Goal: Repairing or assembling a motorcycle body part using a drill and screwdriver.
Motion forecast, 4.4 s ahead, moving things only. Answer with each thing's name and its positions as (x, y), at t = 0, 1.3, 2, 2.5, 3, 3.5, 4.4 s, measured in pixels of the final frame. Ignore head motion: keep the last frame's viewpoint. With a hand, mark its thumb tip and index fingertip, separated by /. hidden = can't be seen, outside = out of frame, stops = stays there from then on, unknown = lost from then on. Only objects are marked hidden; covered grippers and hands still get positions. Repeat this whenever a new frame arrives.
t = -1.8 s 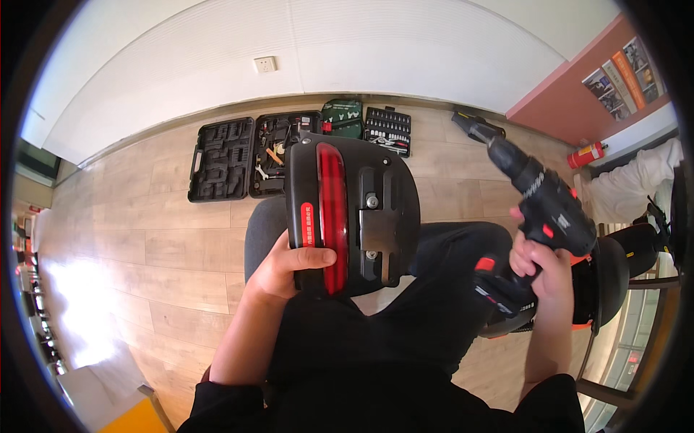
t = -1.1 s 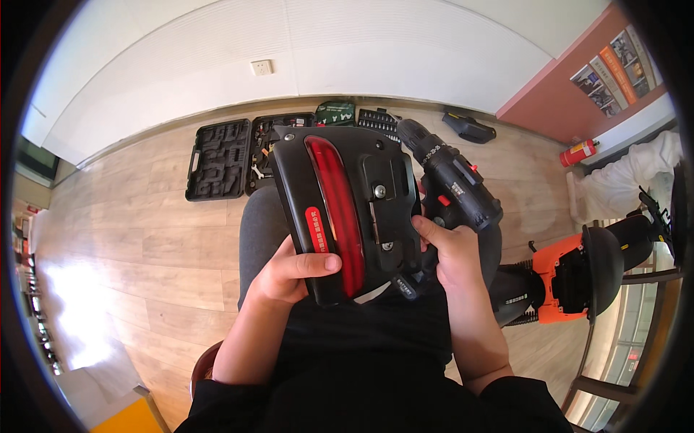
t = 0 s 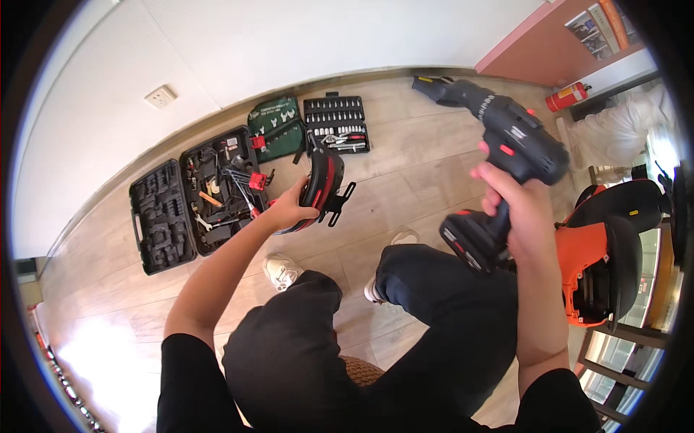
black motorcycle tail panel with red light: (323, 186) (295, 245) (262, 197) (334, 252) (348, 264) (189, 202) (275, 224)
black and red cordless drill: (515, 146) (470, 125) (511, 128) (566, 222) (513, 169) (416, 134) (393, 178)
left hand: (314, 214)/(311, 178) (263, 264)/(263, 280) (311, 321)/(276, 225) (301, 297)/(324, 225) (302, 351)/(311, 230) (197, 238)/(175, 192) (276, 244)/(282, 225)
right hand: (487, 164)/(484, 147) (428, 164)/(432, 126) (452, 153)/(456, 138) (519, 266)/(515, 204) (466, 191)/(458, 141) (424, 153)/(424, 136) (407, 187)/(404, 165)

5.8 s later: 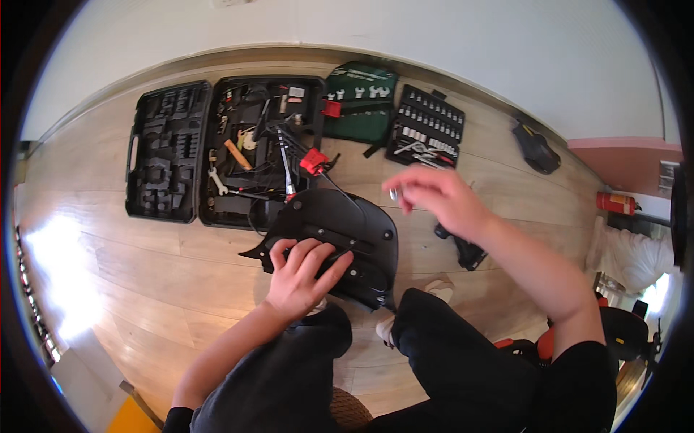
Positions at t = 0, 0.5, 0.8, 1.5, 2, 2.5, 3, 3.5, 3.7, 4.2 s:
black motorcycle tail panel with red light: (334, 244) (353, 247) (356, 256) (356, 262) (359, 266) (356, 270) (366, 279) (381, 279) (379, 281) (361, 261)
small silver socket: (393, 195) (433, 255) (419, 256) (409, 265) (399, 271) (388, 276) (379, 281) (389, 285) (391, 288) hidden
left hand: (326, 276)/(346, 255) (337, 275)/(365, 258) (343, 280)/(369, 267) (346, 289)/(370, 274) (349, 290)/(372, 276) (349, 295)/(368, 275) (356, 293)/(370, 285) (368, 307)/(390, 314) (365, 309)/(389, 313) (351, 283)/(362, 255)
right hand: (400, 192)/(386, 186) (441, 249)/(428, 241) (428, 255)/(418, 247) (414, 271)/(408, 259) (394, 268)/(393, 262) (383, 272)/(381, 267) (390, 281)/(384, 274) (406, 271)/(405, 235) (409, 265)/(405, 232) (479, 210)/(482, 201)

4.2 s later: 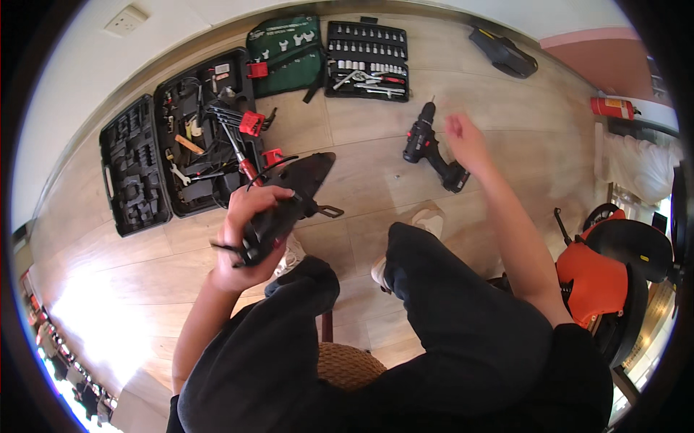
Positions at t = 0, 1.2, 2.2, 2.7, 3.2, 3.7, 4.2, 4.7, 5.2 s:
black motorcycle tail panel with red light: (282, 208) (259, 187) (183, 302) (129, 258) (116, 287) (118, 310) (110, 332) (124, 314) (135, 285)
black and red cordless drill: (422, 139) (420, 139) hidden (518, 379) (509, 360) (505, 365) (491, 366) (465, 378) (456, 391)
left hand: (287, 234)/(271, 201) (275, 223)/(259, 202) (205, 348)/(112, 176) (154, 320)/(98, 174) (161, 356)/(93, 208) (162, 376)/(91, 227) (166, 404)/(84, 252) (177, 379)/(95, 235) (184, 366)/(105, 191)
right hand: (439, 125)/(441, 115) (418, 155)/(433, 129) (586, 428)/(602, 382) (481, 391)/(498, 383) (470, 377)/(486, 364) (470, 380)/(481, 371) (461, 379)/(474, 368) (438, 381)/(459, 372) (442, 393)/(455, 382)

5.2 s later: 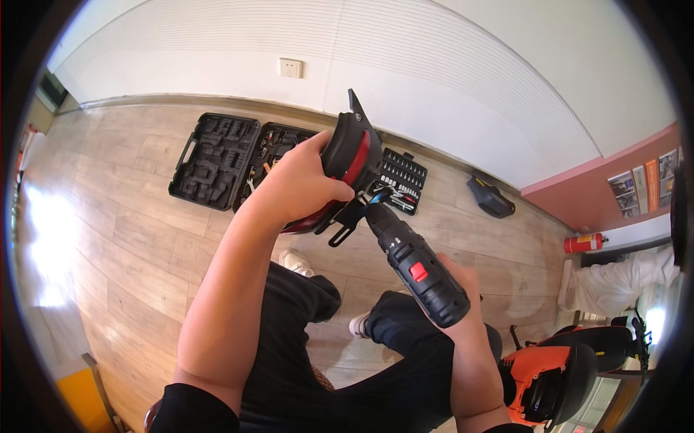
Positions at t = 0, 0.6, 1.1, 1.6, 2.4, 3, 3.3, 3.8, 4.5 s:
black motorcycle tail panel with red light: (347, 171) (349, 175) (332, 202) (337, 205) (337, 203) (353, 189) (357, 190) (363, 189) (354, 196)
black and red cordless drill: (421, 273) (415, 275) (392, 288) (391, 292) (393, 290) (422, 275) (425, 275) (429, 276) (414, 283)
left hand: (349, 194)/(346, 149) (343, 197)/(346, 157) (334, 209)/(334, 176) (336, 220)/(342, 181) (338, 217)/(342, 179) (355, 204)/(358, 169) (363, 204)/(367, 172) (374, 202)/(372, 171) (353, 212)/(355, 183)
right hand: (413, 285)/(420, 269) (415, 286)/(421, 264) (418, 286)/(414, 258) (417, 286)/(412, 269) (413, 289)/(412, 264) (431, 280)/(433, 257) (435, 281)/(440, 258) (441, 278)/(446, 256) (434, 281)/(435, 266)

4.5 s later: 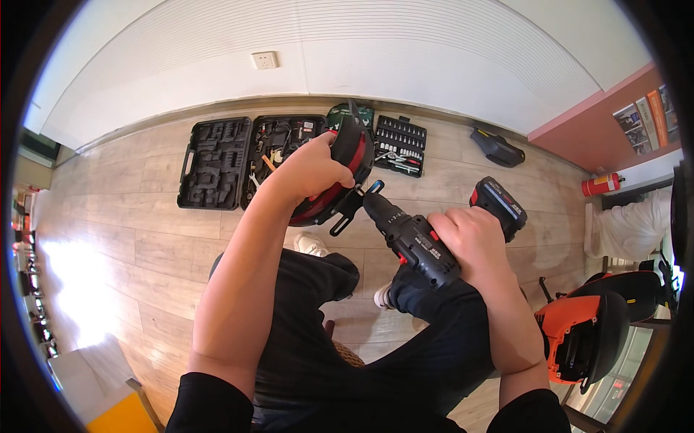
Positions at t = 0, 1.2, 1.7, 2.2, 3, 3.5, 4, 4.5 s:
black motorcycle tail panel with red light: (345, 168) (346, 171) (351, 163) (348, 167) (360, 154) (288, 124) (439, 230) (448, 235)
black and red cordless drill: (419, 246) (439, 233) (447, 227) (449, 235) (451, 225) (534, 198) (513, 176) (534, 192)
left hand: (346, 184)/(345, 155) (359, 173)/(357, 148) (362, 169)/(361, 141) (363, 161)/(361, 136) (365, 162)/(352, 129) (296, 134)/(283, 107) (432, 256)/(457, 239) (438, 256)/(465, 261)
right hand: (440, 241)/(438, 225) (450, 245)/(445, 215) (451, 242)/(448, 218) (459, 239)/(456, 207) (452, 241)/(450, 214) (502, 220)/(500, 193) (479, 187)/(485, 166) (495, 199)/(504, 173)

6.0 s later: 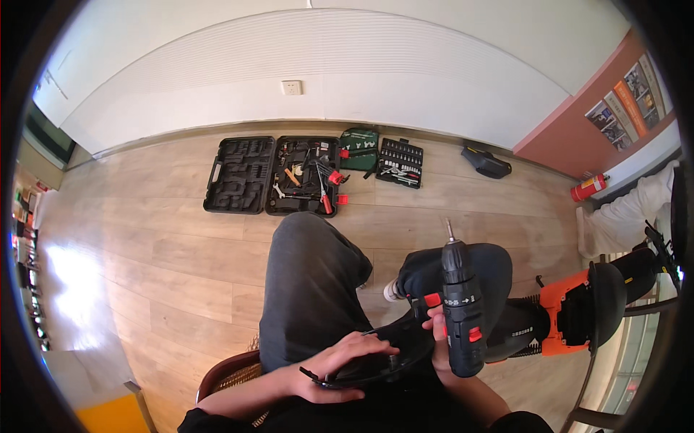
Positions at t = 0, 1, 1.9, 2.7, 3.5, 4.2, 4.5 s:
black motorcycle tail panel with red light: (385, 355) (375, 323) (366, 366) (372, 356) (385, 139) (376, 135) (374, 137)
black and red cordless drill: (462, 309) (453, 257) (459, 296) (444, 290) (515, 179) (479, 175) (467, 177)
left hand: (362, 392)/(382, 347) (345, 365)/(374, 319) (299, 391)/(363, 384) (360, 398)/(369, 366) (383, 162)/(374, 141) (376, 135)/(370, 123) (378, 141)/(373, 129)
right hand: (435, 315)/(438, 302) (425, 262)/(428, 254) (424, 294)/(426, 279) (405, 289)/(408, 280) (483, 173)/(487, 156) (460, 193)/(457, 175) (451, 197)/(445, 183)

